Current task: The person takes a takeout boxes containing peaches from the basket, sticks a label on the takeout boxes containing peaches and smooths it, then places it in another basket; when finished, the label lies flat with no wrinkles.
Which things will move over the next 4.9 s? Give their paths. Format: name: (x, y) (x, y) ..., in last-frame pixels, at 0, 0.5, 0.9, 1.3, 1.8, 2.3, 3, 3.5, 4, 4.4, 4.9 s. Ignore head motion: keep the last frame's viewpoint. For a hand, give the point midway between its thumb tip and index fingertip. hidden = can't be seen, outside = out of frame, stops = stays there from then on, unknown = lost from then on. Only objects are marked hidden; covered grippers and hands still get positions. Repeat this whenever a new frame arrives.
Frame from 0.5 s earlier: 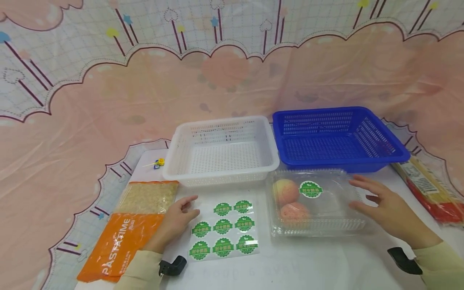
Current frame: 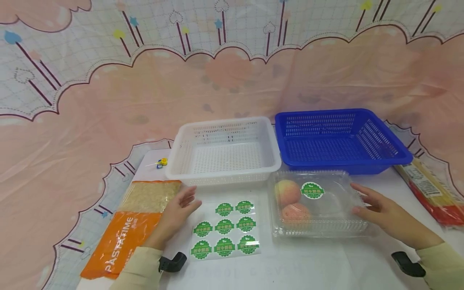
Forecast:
clear plastic takeout box of peaches: (317, 203) (319, 205) (320, 205) (320, 205) (321, 207) (327, 207) (337, 190) (342, 168) (343, 144) (343, 136) (341, 130)
left hand: (194, 194) (208, 195) (233, 200) (251, 201) (271, 207) (276, 209) (281, 193) (286, 169) (292, 145) (294, 138) (286, 148)
right hand: (347, 195) (349, 197) (350, 197) (351, 198) (351, 201) (358, 204) (377, 186) (382, 165) (384, 138) (383, 128) (378, 122)

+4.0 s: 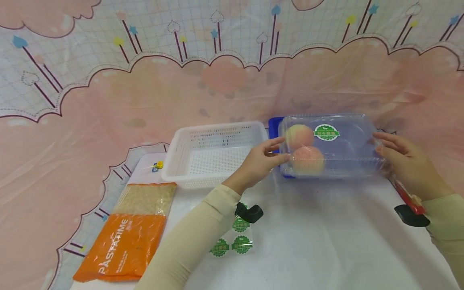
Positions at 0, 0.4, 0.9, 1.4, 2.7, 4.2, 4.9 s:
clear plastic takeout box of peaches: (331, 146) (331, 139) (330, 134) (330, 133) (332, 138) (325, 143) (325, 145)
left hand: (284, 147) (285, 141) (278, 150) (281, 168) (285, 167) (282, 159) (282, 158)
right hand: (369, 141) (367, 131) (364, 126) (362, 127) (361, 130) (348, 135) (347, 139)

